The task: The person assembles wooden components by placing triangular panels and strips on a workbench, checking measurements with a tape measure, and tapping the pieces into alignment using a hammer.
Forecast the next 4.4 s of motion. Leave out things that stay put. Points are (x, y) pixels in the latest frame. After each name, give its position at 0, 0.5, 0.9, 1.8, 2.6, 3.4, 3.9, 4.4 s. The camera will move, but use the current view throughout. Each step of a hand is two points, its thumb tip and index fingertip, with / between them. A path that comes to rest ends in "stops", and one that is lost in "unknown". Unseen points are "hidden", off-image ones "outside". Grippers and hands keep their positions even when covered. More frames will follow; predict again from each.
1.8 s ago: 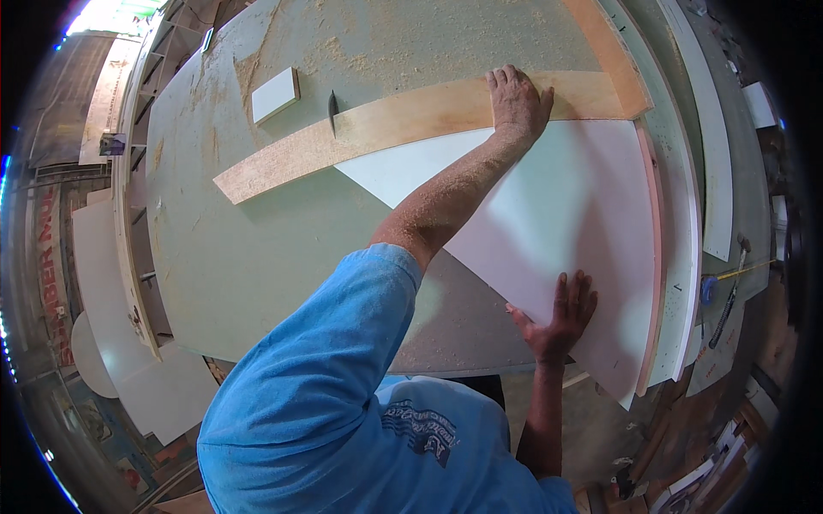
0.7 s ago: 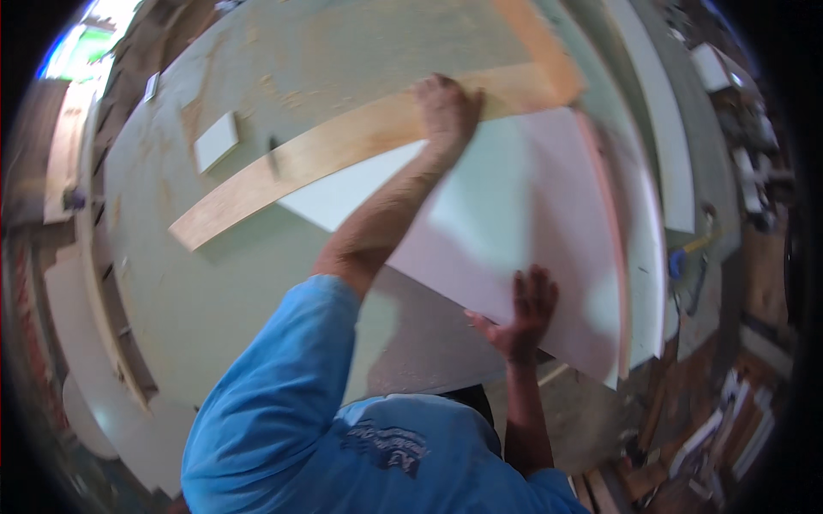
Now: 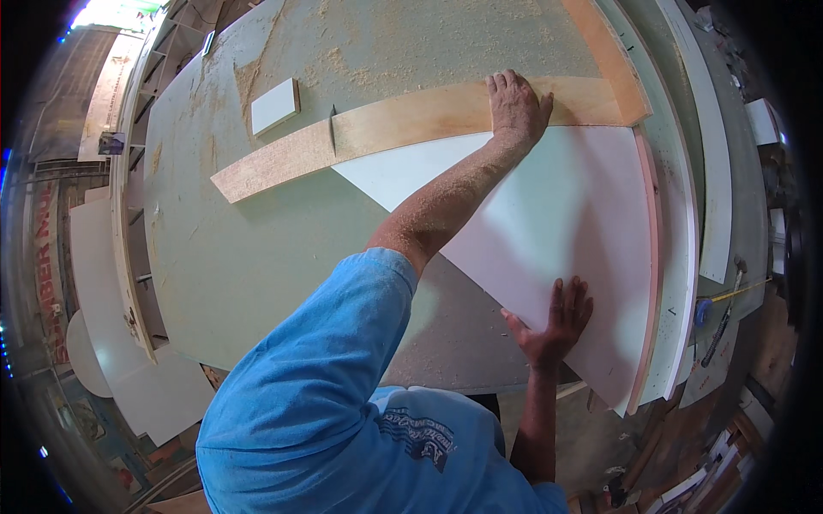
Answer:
white triangular panel: (550, 225) (550, 221) (551, 214) (558, 265) (552, 294) (541, 308) (525, 321) (544, 314)
long pale plywood strip: (444, 113) (452, 109) (465, 102) (483, 157) (494, 245) (172, 349) (216, 315) (191, 323)
left hand: (549, 96)/(516, 79) (549, 93)/(514, 77) (547, 88)/(513, 71) (560, 141)/(531, 126) (555, 214)/(547, 200) (153, 322)/(161, 324) (188, 286)/(186, 298) (267, 201)/(243, 153)
right hand: (511, 312)/(561, 279) (514, 307)/(561, 275) (509, 300)/(562, 266) (510, 350)/(561, 324) (536, 383)/(568, 358) (449, 328)/(460, 310) (432, 348)/(445, 330) (471, 383)/(486, 371)

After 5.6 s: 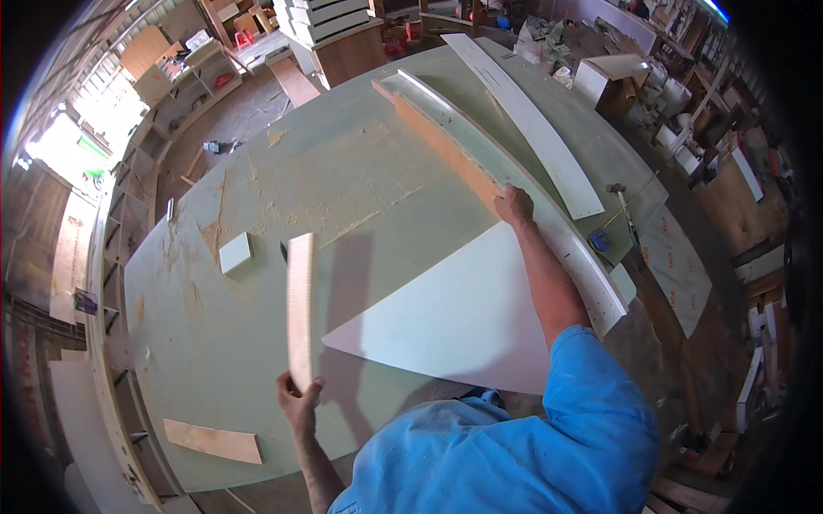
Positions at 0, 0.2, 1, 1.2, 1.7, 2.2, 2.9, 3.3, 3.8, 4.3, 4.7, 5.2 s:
short plywood piece with angled end: (301, 311) (363, 283) (424, 223) (428, 219) (450, 200) (451, 186) (458, 183) stops
brown wooden strip: (450, 152) (454, 152) (589, 180) (594, 193) (587, 227) (603, 218) (572, 212) (465, 228) (369, 284) (358, 285) (382, 276) (381, 274)
left hand: (319, 380)/(296, 373) (363, 353)/(328, 345) (417, 267)/(381, 248) (385, 249)/(378, 211) (398, 177)/(419, 147) (453, 211)/(438, 208) (459, 212)/(449, 212) (384, 259)/(404, 270) (312, 320)/(322, 323) (279, 338)/(280, 345) (294, 335)/(295, 343) (304, 340)/(306, 349)
right hand: (494, 200)/(507, 194) (506, 172)/(508, 174) (646, 283)/(639, 273) (650, 288)/(643, 280) (649, 323)/(640, 318) (654, 327)/(646, 319) (635, 304)/(627, 299) (581, 271)/(573, 264) (434, 221)/(441, 227) (406, 234)/(406, 224) (411, 246)/(416, 229) (451, 290)/(464, 267)

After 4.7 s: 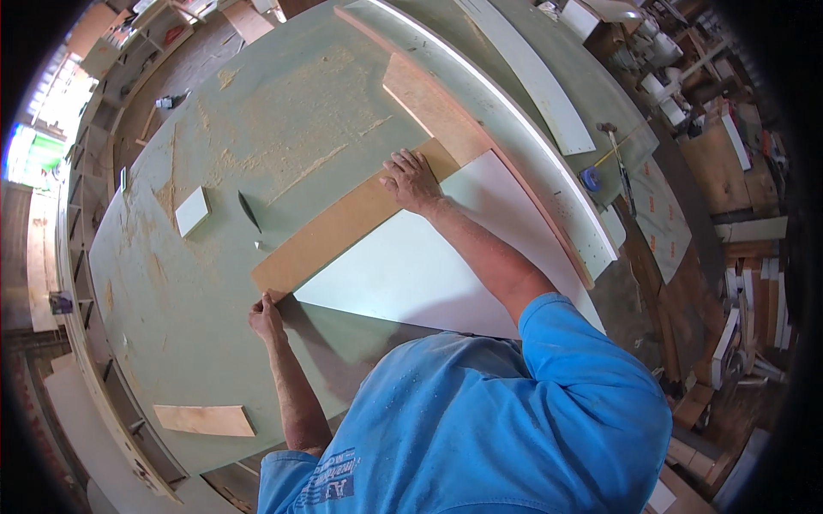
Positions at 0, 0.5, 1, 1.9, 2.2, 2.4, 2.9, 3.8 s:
white triangular panel: (444, 263) (444, 263) (464, 257) (468, 260) (464, 261) (464, 262) (458, 269) (462, 255)
left hand: (264, 292)/(266, 300) (276, 296)/(279, 305) (335, 291)/(338, 302) (380, 189)/(359, 189) (382, 185)/(359, 187) (396, 200)/(355, 182) (395, 213)/(358, 183) (408, 190)/(369, 182)
right hand: (385, 181)/(389, 162) (432, 229)/(446, 202) (457, 332)/(478, 290) (455, 333)/(478, 289) (455, 333)/(478, 290) (454, 334)/(477, 290) (453, 339)/(474, 293) (445, 327)/(476, 282)

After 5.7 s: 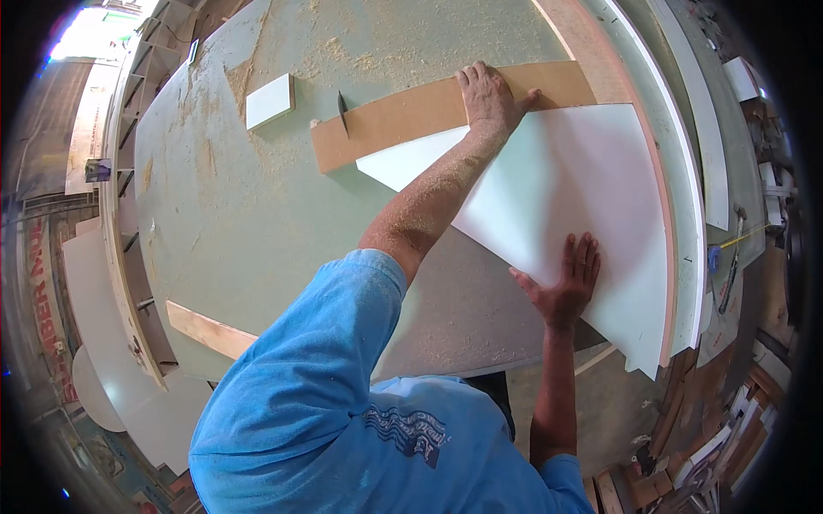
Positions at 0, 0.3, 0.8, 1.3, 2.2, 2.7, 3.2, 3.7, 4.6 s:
white triangular panel: (566, 206) (565, 192) (564, 165) (580, 106) (571, 106) (532, 116) (505, 172) stops
brown wooden strip: (450, 105) (446, 96) (447, 80) (432, 27) outside (250, 308) (234, 330) stops
left hand: (536, 95)/(491, 80) (532, 87)/(483, 64) (521, 71)/(484, 69) (494, 28)/(458, 24) outside (202, 318)/(213, 320) (238, 373)/(254, 369) (262, 356)/(265, 335) (266, 369)/(270, 350)
right hand: (519, 270)/(574, 233) (517, 257)/(573, 217) (512, 239)/(567, 199) (485, 162)/(542, 125) (485, 156)/(538, 112) (553, 178)/(565, 161) (512, 297)/(515, 292) (479, 358)/(485, 351) (560, 381)/(568, 367)

